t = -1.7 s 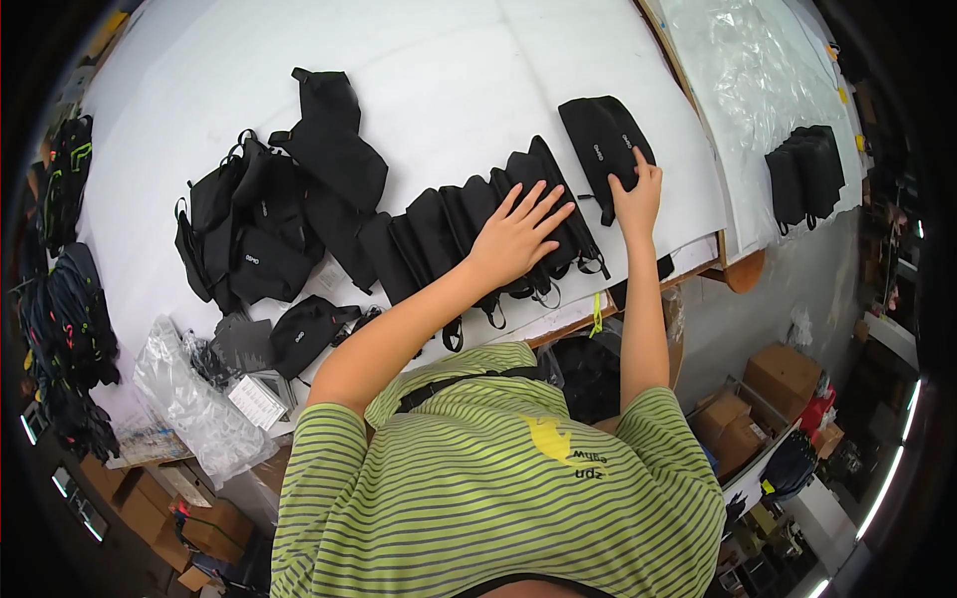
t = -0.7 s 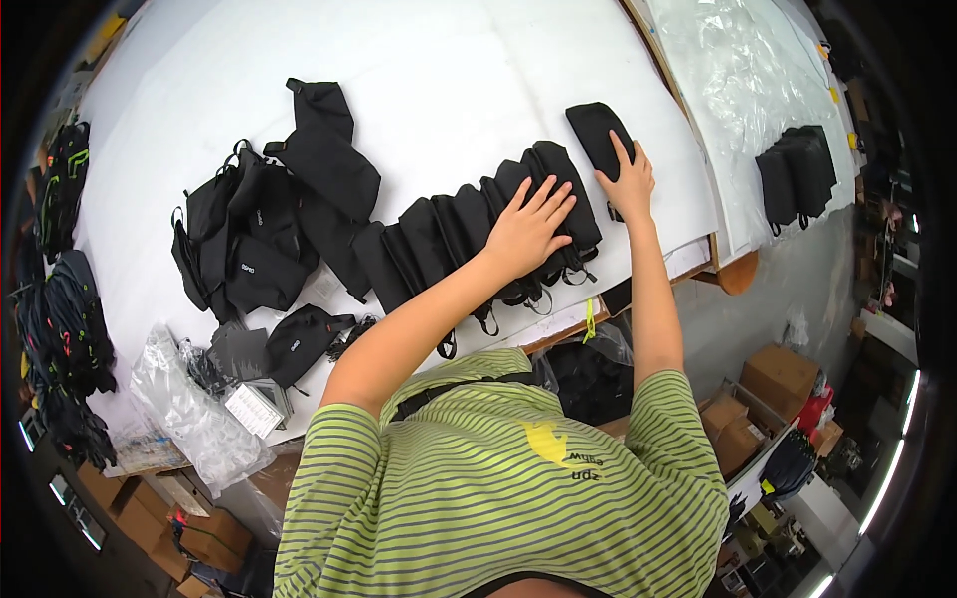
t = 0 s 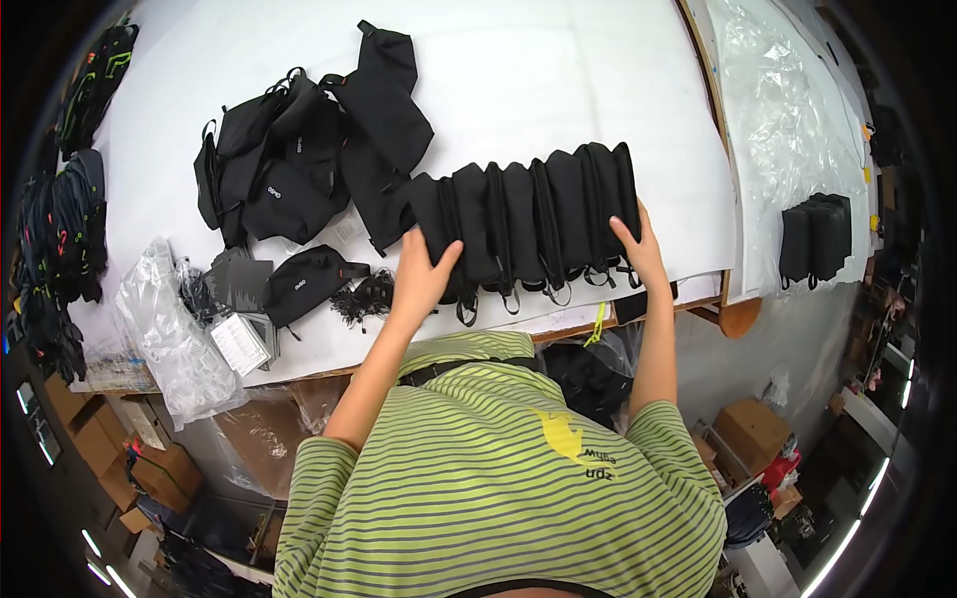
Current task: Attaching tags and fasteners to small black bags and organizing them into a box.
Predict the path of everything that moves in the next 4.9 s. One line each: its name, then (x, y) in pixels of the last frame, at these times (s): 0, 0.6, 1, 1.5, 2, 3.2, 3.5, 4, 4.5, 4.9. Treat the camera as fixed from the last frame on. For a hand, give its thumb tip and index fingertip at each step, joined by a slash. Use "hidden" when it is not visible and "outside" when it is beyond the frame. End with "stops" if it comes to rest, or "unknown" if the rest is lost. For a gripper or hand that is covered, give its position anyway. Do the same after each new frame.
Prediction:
row of stacked black pouches: (520, 224) (520, 223) (520, 223) (518, 215) (532, 215) (314, 341) (280, 426) (344, 386) (353, 343) (366, 341)
left hand: (459, 245)/(429, 228) (537, 302)/(541, 274) (551, 335)/(562, 303) (483, 285)/(480, 264) (481, 239)/(442, 212) (281, 459)/(236, 413) (285, 487)/(275, 474) (340, 414)/(344, 407) (336, 371)/(340, 366) (348, 364)/(350, 362)

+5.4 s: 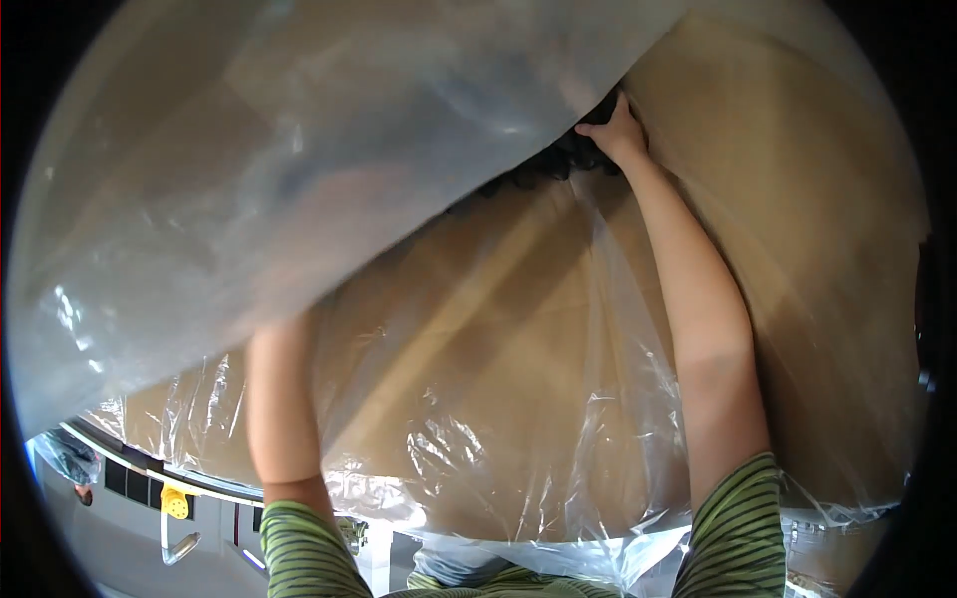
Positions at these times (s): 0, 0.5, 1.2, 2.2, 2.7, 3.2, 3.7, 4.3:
row of stacked black pouches: (565, 152) (514, 124) (514, 124) (494, 117) (506, 117) (506, 117) hidden hidden
clear plastic box liner: (456, 232) (357, 166) (419, 210) (427, 208) (208, 418) hidden hidden hidden
left hand: (461, 195)/(425, 180) outside (281, 72)/(268, 64) (406, 208)/(395, 189) unknown
right hand: (584, 127)/(624, 86) (490, 84)/(508, 68) outside (499, 85)/(504, 39) (586, 237)/(568, 196) (667, 576)/(659, 574) (681, 548)/(684, 541) (618, 518)/(618, 516)

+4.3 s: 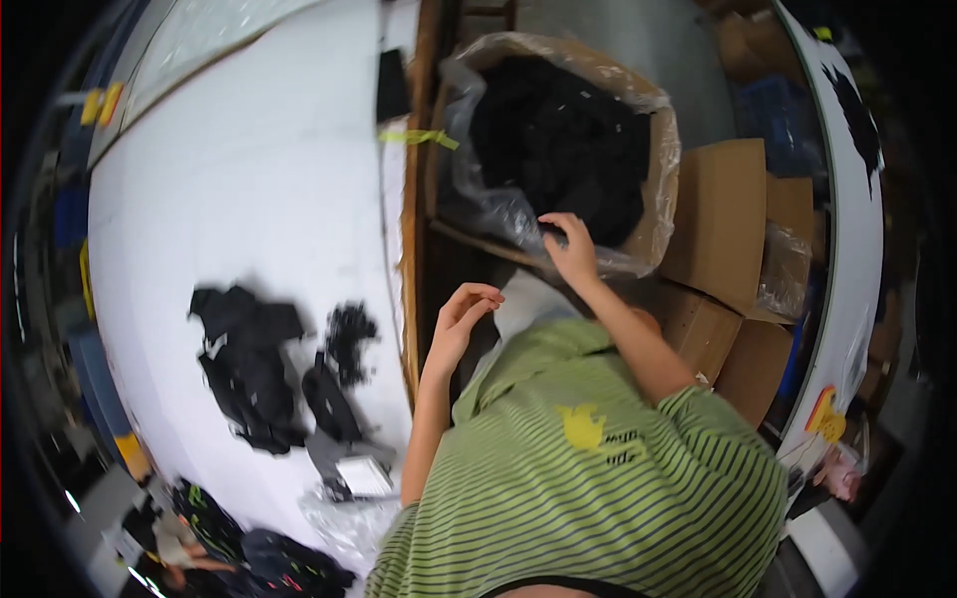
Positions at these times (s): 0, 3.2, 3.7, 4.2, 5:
loose bunch of black pouches: hidden (281, 241) (272, 345) stops
black smartphone: (393, 85) (393, 85) (393, 85) (393, 85) (411, 79)
left hand: (485, 301)/(494, 295) (260, 323)/(232, 296) (265, 425)/(263, 421) (327, 483)/(321, 487) (378, 467)/(379, 476)

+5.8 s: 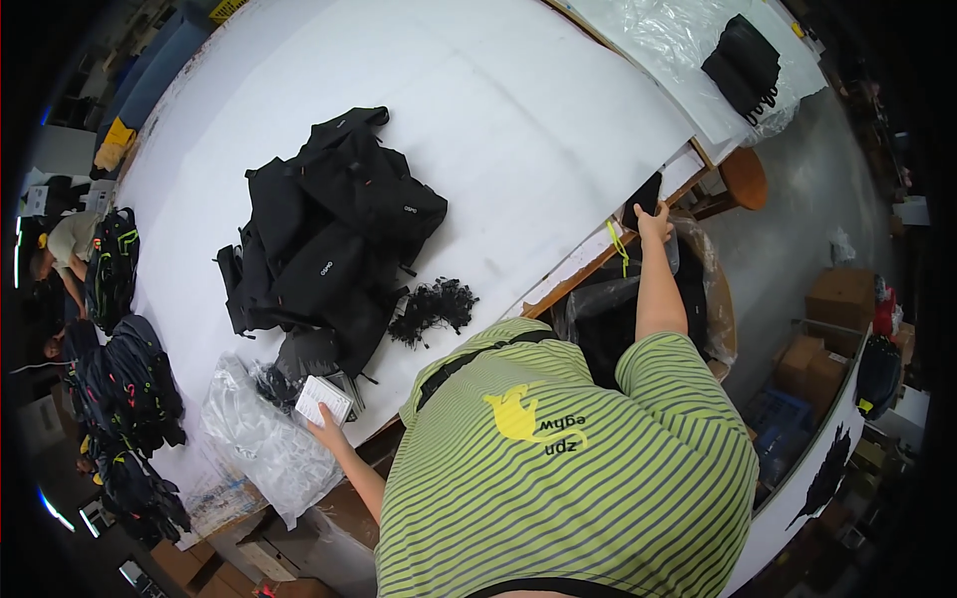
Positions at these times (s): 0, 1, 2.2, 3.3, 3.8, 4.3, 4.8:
black smartphone: (643, 199) (652, 205) (611, 232) stops
black and white hang tag: hidden hidden (320, 426) (369, 396) (384, 403) (377, 363) (379, 238)
thin black tag fastener: hidden hidden hidden (370, 367) (371, 371) (361, 342) (410, 206)
left hand: (318, 401)/(308, 406) (315, 401)/(290, 409) (321, 425)/(320, 425) (372, 387)/(362, 379) (357, 386)/(364, 375) (338, 340)/(352, 331) (387, 295)/(405, 288)
right hand: (636, 208)/(661, 204) (628, 217)/(664, 216) (430, 334)/(427, 329) (377, 372)/(374, 354) (379, 370)/(379, 361) (358, 349)/(366, 348) (413, 206)/(408, 209)

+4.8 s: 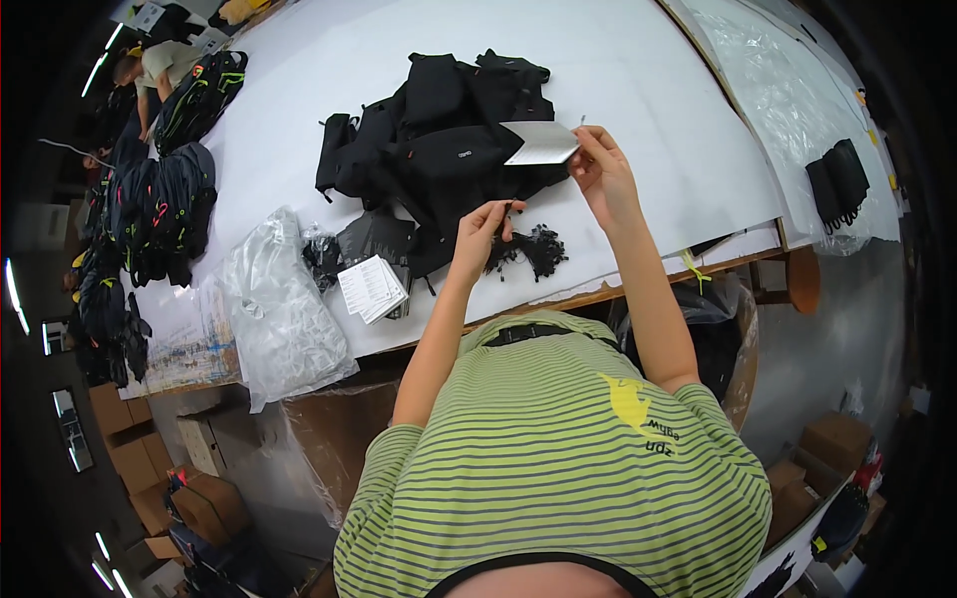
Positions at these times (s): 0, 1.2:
black and white hang tag: (540, 144) (564, 203)
thin black tag fastener: (580, 132) (577, 218)
left hand: (503, 205)/(520, 209) (382, 165)/(378, 149)
right hand: (583, 132)/(577, 133) (583, 198)/(573, 201)

